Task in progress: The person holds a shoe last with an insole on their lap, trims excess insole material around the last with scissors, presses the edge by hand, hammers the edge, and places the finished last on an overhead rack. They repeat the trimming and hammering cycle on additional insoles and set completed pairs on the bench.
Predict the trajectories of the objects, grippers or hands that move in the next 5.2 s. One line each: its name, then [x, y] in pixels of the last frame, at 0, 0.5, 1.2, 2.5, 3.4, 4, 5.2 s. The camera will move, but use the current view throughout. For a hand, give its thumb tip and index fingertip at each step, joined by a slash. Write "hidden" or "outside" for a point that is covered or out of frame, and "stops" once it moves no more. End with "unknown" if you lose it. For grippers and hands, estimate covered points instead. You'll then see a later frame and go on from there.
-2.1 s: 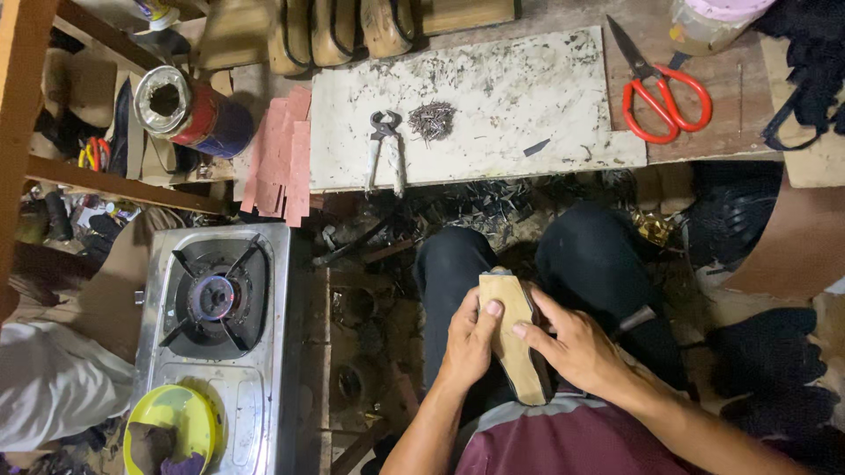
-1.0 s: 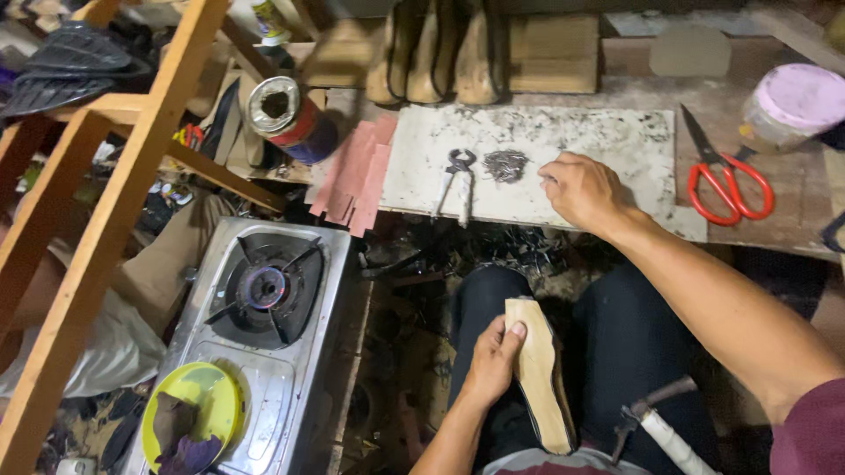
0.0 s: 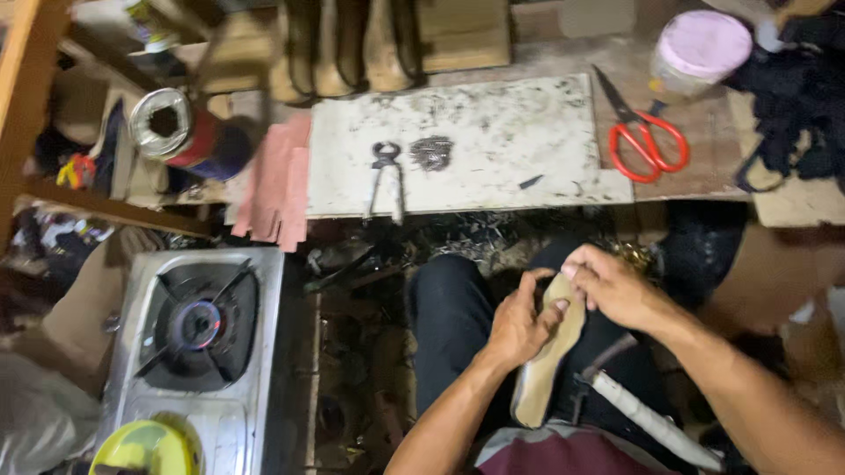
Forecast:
wooden shoe last with attached insole: [548, 350] [545, 357] [545, 359] [546, 354] [555, 329] [479, 368] [487, 415]
hammer with white wrapped handle: [634, 406] [634, 406] [634, 406] [620, 350] [650, 418] [638, 360] [638, 360]
red-handled scissors: [638, 132] [638, 132] [638, 132] [638, 132] [638, 132] [624, 121] [534, 390]
left hand: [560, 306]/[547, 283] [563, 319]/[557, 300] [559, 320]/[558, 312] [567, 328]/[547, 294] [575, 341]/[546, 282] [467, 325]/[469, 310] [437, 357]/[449, 328]
right hand: [569, 271]/[568, 276] [573, 310]/[573, 314] [569, 321]/[578, 320] [609, 364]/[611, 348] [641, 387]/[643, 354] [622, 153]/[635, 116] [540, 409]/[543, 383]

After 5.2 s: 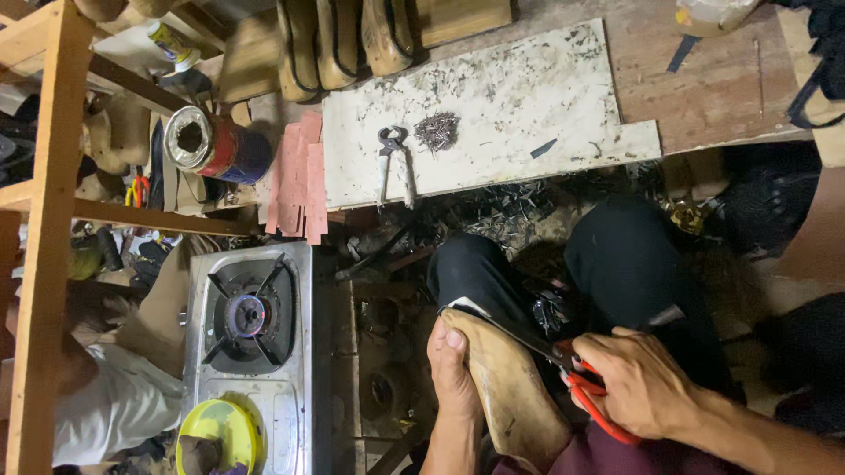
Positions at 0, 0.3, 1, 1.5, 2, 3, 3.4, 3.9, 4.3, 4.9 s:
wooden shoe last with attached insole: [508, 389] [512, 390] [515, 393] [507, 391] [507, 397] [537, 388] [572, 391] [473, 323] [415, 310] [420, 335]
red-handled scissors: [561, 363] [561, 358] [572, 363] [562, 361] [568, 368] [595, 346] [604, 295] [658, 289] [587, 351] [576, 362]
left hand: [452, 333]/[467, 304] [457, 335]/[473, 308] [468, 343]/[482, 315] [450, 332]/[468, 306] [459, 344]/[475, 320] [507, 336]/[522, 320] [560, 345]/[570, 306] [571, 370]/[572, 308] [481, 321]/[476, 294] [494, 355]/[492, 322]
right hand: [569, 383]/[572, 356] [569, 380]/[569, 340] [579, 383]/[591, 362] [570, 387]/[567, 342] [578, 388]/[581, 363] [599, 359]/[604, 338] [587, 342]/[590, 313] [602, 317]/[592, 295] [573, 368]/[586, 340] [569, 378]/[576, 343]

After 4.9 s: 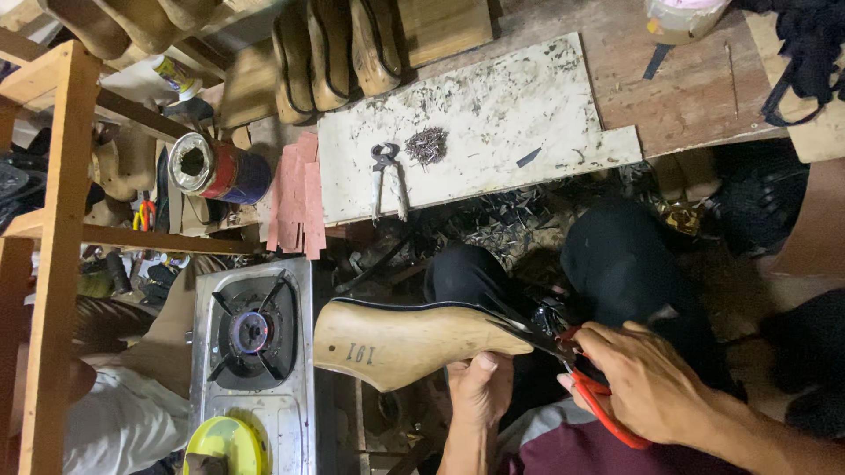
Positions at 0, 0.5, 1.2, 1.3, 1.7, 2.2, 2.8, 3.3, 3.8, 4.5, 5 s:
wooden shoe last with attached insole: [416, 342] [412, 359] [419, 365] [419, 351] [415, 321] [432, 316] [510, 330] [538, 203] [428, 10] [418, 15] [418, 15]
red-handled scissors: [568, 362] [586, 375] [582, 374] [581, 357] [552, 352] [606, 243] [670, 97] stops
left hand: [489, 359]/[487, 326] [491, 378]/[486, 347] [503, 381]/[488, 349] [497, 372]/[485, 339] [458, 337]/[462, 309] [498, 335]/[492, 318] [451, 312]/[444, 284] [479, 282]/[447, 252] [495, 276]/[489, 263] [488, 266]/[477, 240] [477, 264]/[511, 273]
right hand: [564, 379]/[569, 344] [600, 381]/[610, 372] [582, 382]/[602, 373] [573, 370]/[606, 362] [552, 369]/[556, 336] [598, 270]/[638, 253] [588, 352]/[544, 264] [584, 232]/[575, 176] [422, 27]/outside [567, 168]/[473, 191] [529, 268]/[474, 264]

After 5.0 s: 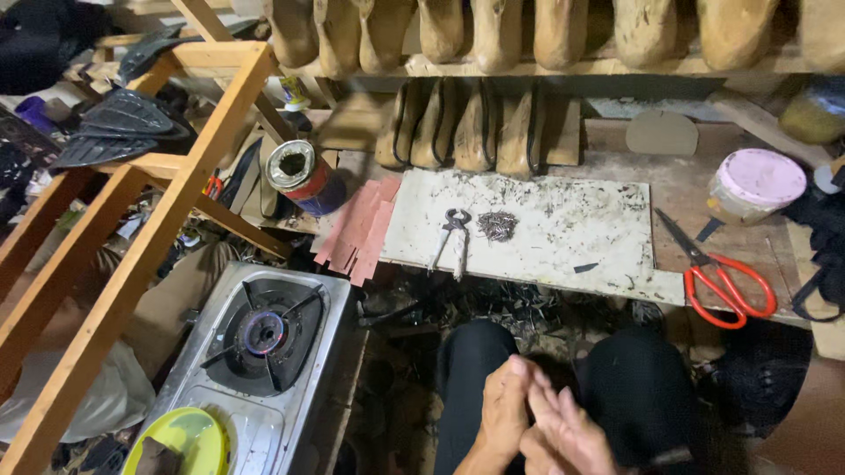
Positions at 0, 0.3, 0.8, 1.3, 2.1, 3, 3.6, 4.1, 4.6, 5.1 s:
left hand: [519, 360]/[544, 380] [485, 348]/[518, 340] [432, 341]/[442, 290] [486, 363]/[484, 312] [491, 365]/[485, 318] [586, 315]/[569, 271] [398, 12]/outside [409, 95]/[400, 24] [486, 95]/[492, 13] [542, 66]/[567, 30]
right hand: [570, 383]/[515, 360] [542, 403]/[531, 372] [573, 380]/[561, 312] [509, 373]/[498, 328] [517, 383]/[519, 324] [553, 347]/[560, 310] [569, 349]/[567, 332] unknown

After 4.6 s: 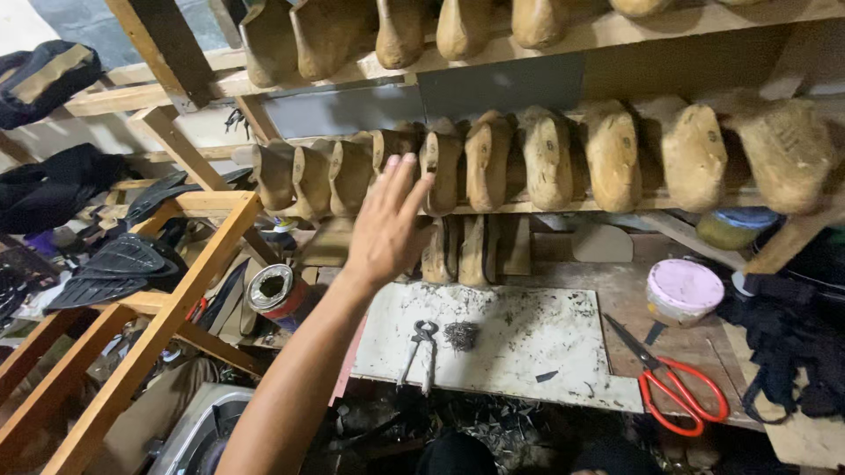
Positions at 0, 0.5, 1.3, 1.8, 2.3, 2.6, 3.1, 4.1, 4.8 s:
wooden shoe last: [487, 161] [487, 161] [486, 185] [424, 268] outside outside outside outside outside
tan insole with black edging: hidden hidden hidden outside outside outside outside [588, 322] [591, 312]
tan insole with black edging: hidden hidden hidden hidden hidden hidden hidden [506, 363] [486, 359]
left hand: [432, 230]/[428, 175] [476, 206]/[492, 180] [466, 247]/[483, 211] [418, 356]/[422, 311] outside outside outside outside outside/[458, 467]

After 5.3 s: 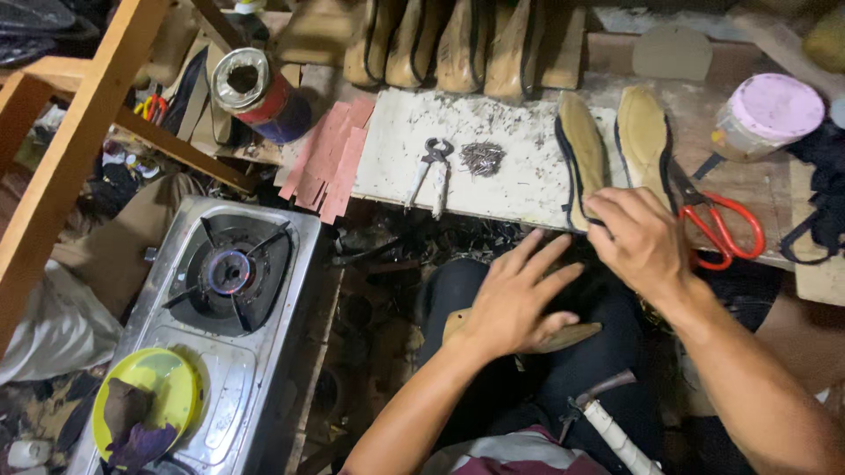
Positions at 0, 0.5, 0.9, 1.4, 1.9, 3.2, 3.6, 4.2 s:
wooden shoe last: [548, 336] [548, 336] [548, 336] [519, 322] [484, 311] [510, 317] [531, 324] [528, 337]
tan insole with black edging: [643, 142] [720, 188] [588, 297] [567, 301] [557, 300] [545, 313] [533, 347] [528, 358]
left hand: [565, 322]/[572, 267] [598, 302]/[601, 238] [543, 333]/[546, 273] [489, 341]/[499, 299] [472, 324]/[462, 282] [482, 309]/[475, 290] [459, 347]/[452, 323] [448, 357]/[446, 327]
right hand: [600, 222]/[595, 199] [731, 245]/[756, 230] [570, 347]/[550, 307] [561, 327]/[553, 293] [534, 320]/[533, 301] [512, 338]/[505, 319] [604, 354]/[614, 307] [599, 365]/[604, 328]

